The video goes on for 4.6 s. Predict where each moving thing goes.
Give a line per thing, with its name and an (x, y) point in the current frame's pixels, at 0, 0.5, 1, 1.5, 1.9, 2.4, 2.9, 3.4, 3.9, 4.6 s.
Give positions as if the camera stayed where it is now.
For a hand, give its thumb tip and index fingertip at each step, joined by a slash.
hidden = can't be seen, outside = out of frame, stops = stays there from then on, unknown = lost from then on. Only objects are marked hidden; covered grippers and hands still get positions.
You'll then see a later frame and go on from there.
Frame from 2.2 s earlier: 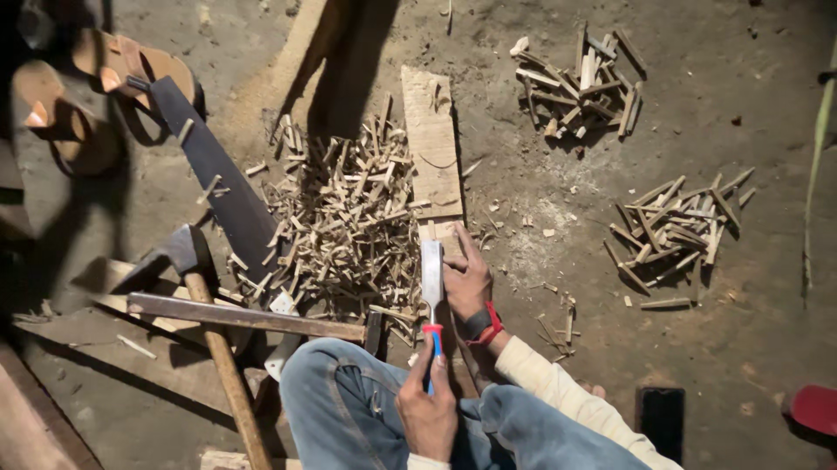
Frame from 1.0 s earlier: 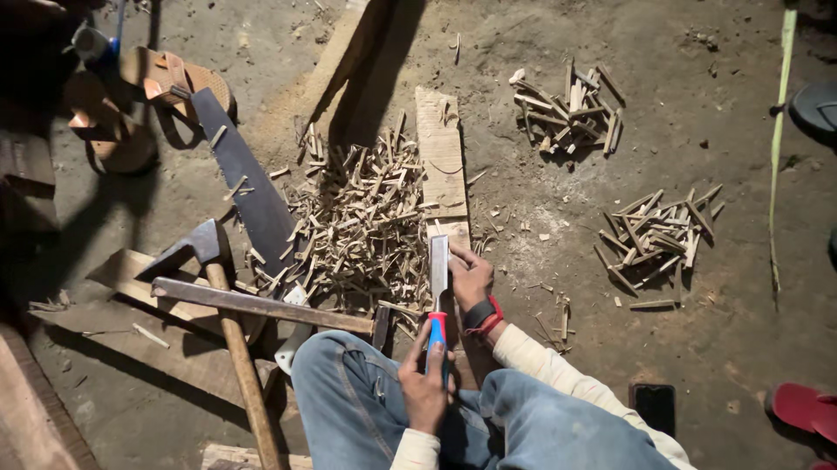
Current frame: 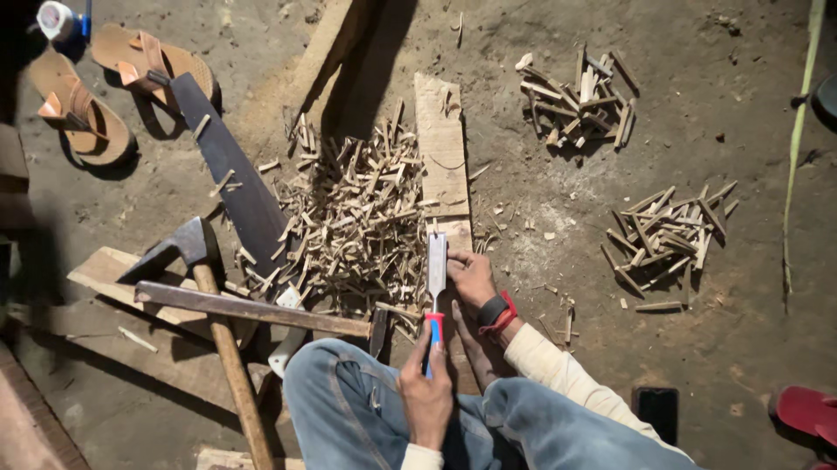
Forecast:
chisel with blue and red handle: (434, 303) (397, 282) (432, 316) (435, 308) (437, 272) (409, 310) (433, 306) (436, 300) (440, 307) (415, 300)
small wooden peg: (435, 232) (437, 237) (435, 234) (435, 233) (437, 219) (438, 234) (441, 229) (440, 230) (440, 230) (508, 225)
left hand: (436, 350)/(425, 326) (398, 336)/(389, 307) (435, 362)/(422, 337) (439, 349)/(427, 328) (435, 303)/(425, 288) (415, 355)/(405, 330) (431, 353)/(422, 328) (439, 340)/(429, 318) (442, 352)/(434, 331) (423, 351)/(406, 327)
right hand: (440, 259)/(434, 250) (435, 250)/(430, 244) (439, 255)/(435, 247) (440, 258)/(435, 250) (441, 243)/(435, 235) (437, 244)/(432, 245) (444, 245)/(441, 257) (452, 251)/(436, 254) (447, 248)/(431, 248) (517, 239)/(503, 238)

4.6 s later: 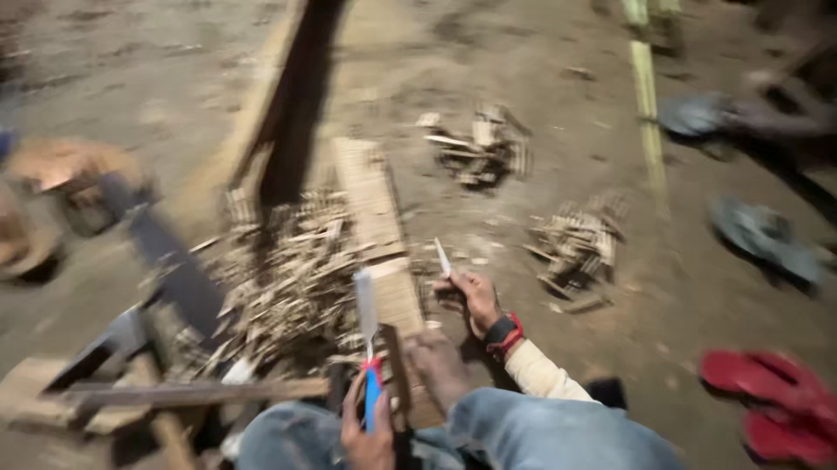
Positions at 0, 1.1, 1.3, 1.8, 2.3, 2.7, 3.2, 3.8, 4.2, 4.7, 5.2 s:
chisel with blue and red handle: (369, 346) (392, 362) (394, 363) (396, 355) (390, 358) (391, 358) (392, 358) (370, 368) (390, 370) (398, 368) (392, 327)
small wooden peg: hidden hidden (493, 179) (408, 265) (401, 267) (383, 257) (405, 270) (389, 273) (390, 276) (390, 277) (388, 270)
left hand: (385, 395)/(365, 374) (411, 380)/(377, 361) (411, 394)/(382, 374) (411, 393)/(387, 371) (405, 398)/(385, 377) (406, 397)/(383, 376) (406, 395)/(383, 374) (392, 412)/(367, 390) (411, 422)/(384, 393) (409, 418)/(389, 392) (404, 374)/(388, 354)
right hand: (453, 269)/(442, 272) (486, 164)/(492, 152) (481, 174)/(488, 156) (419, 264)/(420, 259) (404, 276)/(414, 254) (391, 269)/(382, 255) (410, 279)/(398, 264) (395, 295)/(393, 284) (396, 297)/(400, 269) (401, 297)/(401, 266) (402, 298)/(410, 253)

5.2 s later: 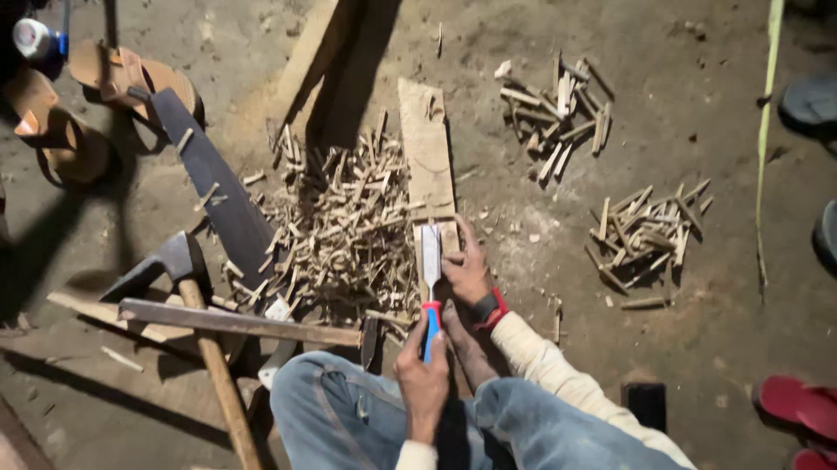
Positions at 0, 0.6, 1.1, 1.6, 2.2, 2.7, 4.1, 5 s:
chisel with blue and red handle: (432, 292) (430, 290) (432, 332) (431, 331) (427, 284) (430, 295) (408, 323) (433, 326)
left hand: (438, 341)/(424, 318) (436, 337)/(423, 314) (438, 386)/(422, 357) (437, 383)/(422, 354) (437, 334)/(424, 313) (435, 341)/(422, 319) (411, 372)/(401, 348) (436, 375)/(425, 346)
right hand: (443, 262)/(458, 217) (443, 259)/(465, 212) (442, 260)/(463, 212) (441, 259)/(461, 214) (439, 259)/(461, 212) (439, 259)/(462, 212) (453, 247)/(452, 237) (443, 259)/(451, 229)

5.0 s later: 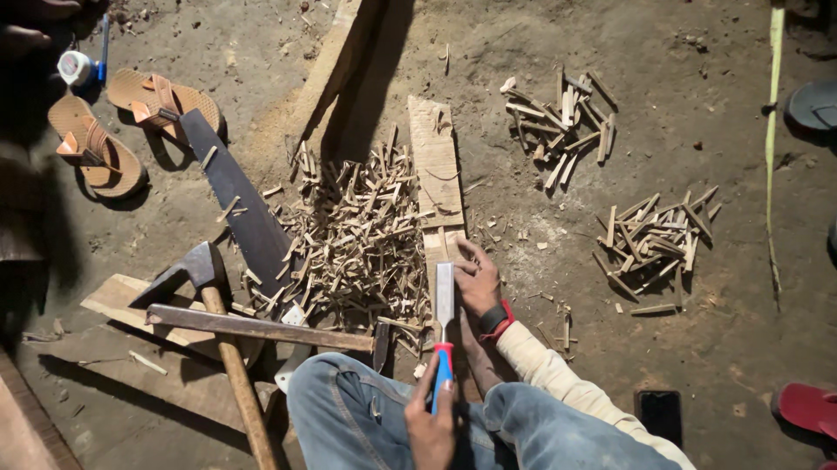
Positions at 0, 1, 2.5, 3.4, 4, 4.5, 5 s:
chisel with blue and red handle: (443, 333) (445, 312) (431, 331) (427, 334) (430, 331) (442, 325) (442, 316)
small wooden peg: (443, 245) (440, 239) (441, 247) (442, 226) (450, 249) (447, 246) (445, 244)
left hand: (446, 381)/(436, 353) (446, 354)/(437, 334) (437, 377)/(426, 353) (431, 376)/(420, 353) (438, 384)/(424, 355) (445, 369)/(435, 345) (445, 363)/(438, 342)
right hand: (453, 268)/(460, 238) (450, 268)/(471, 229) (440, 264)/(458, 230) (456, 236)/(454, 225) (451, 260)/(455, 240) (451, 265)/(464, 241) (453, 267)/(465, 243)

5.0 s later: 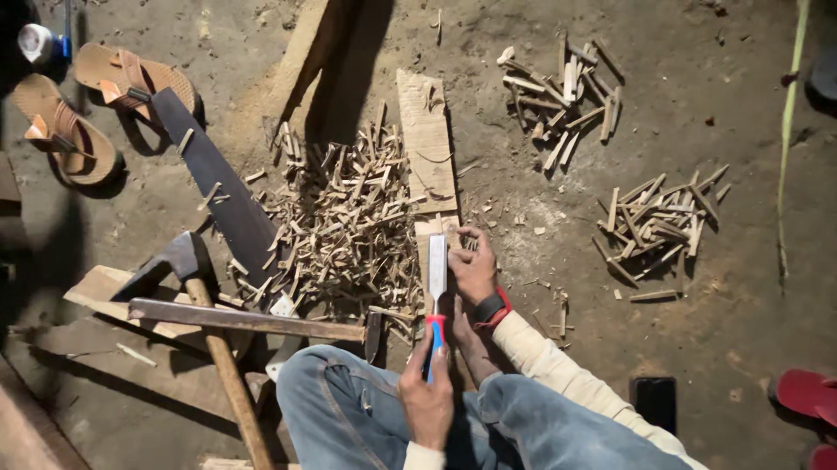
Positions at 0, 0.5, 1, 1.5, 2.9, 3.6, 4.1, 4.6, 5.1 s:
chisel with blue and red handle: (435, 305) (439, 309) (436, 274) (422, 309) (433, 299) (398, 288) (423, 307) (433, 315) (436, 302)
left hand: (438, 353)/(431, 332) (442, 357)/(433, 334) (432, 311)/(426, 291) (426, 354)/(416, 329) (439, 336)/(427, 316) (405, 338)/(393, 312) (431, 359)/(420, 329) (439, 364)/(426, 337) (440, 348)/(429, 326)

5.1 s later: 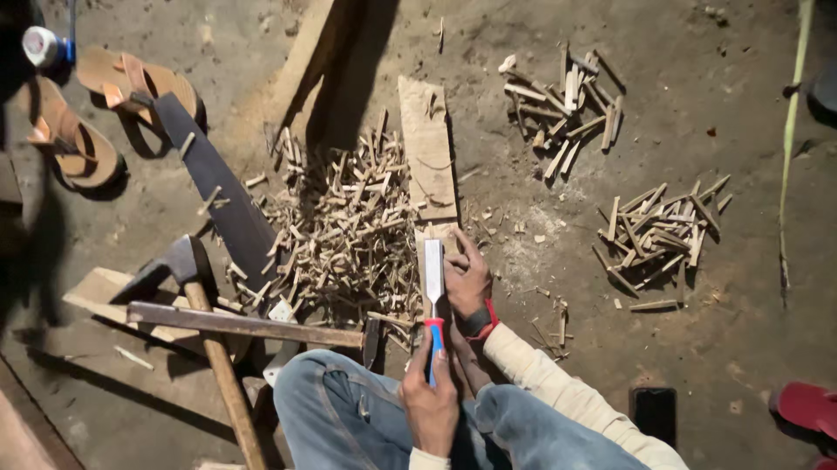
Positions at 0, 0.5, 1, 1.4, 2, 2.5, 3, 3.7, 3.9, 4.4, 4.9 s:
chisel with blue and red handle: (434, 309) (433, 296) (412, 307) (420, 303) (422, 306) (445, 297) (388, 298) (402, 318) (408, 319) (419, 307) (422, 327)
small wooden peg: (433, 235) (430, 233) (468, 236) (605, 263) hidden hidden hidden hidden hidden hidden hidden
small wooden peg: (570, 157) (570, 157) (570, 157) (570, 157) (572, 158) (538, 228) (481, 237) (435, 239) stops
left hand: (437, 356)/(427, 333) (436, 332)/(426, 310) (416, 349)/(405, 326) (426, 342)/(409, 321) (428, 345)/(412, 324) (442, 341)/(428, 315) (390, 332)/(377, 309) (407, 362)/(395, 337) (412, 362)/(401, 338) (426, 351)/(411, 324) (431, 382)/(415, 347)
right hand: (443, 262)/(457, 231) (441, 258)/(459, 224) (478, 252)/(477, 240) (624, 258)/(649, 248) (568, 147)/(584, 133) (553, 227)/(554, 217) (501, 245)/(494, 232) (441, 253)/(442, 251) (442, 252)/(442, 252) (438, 256)/(438, 252) (436, 262)/(435, 252)

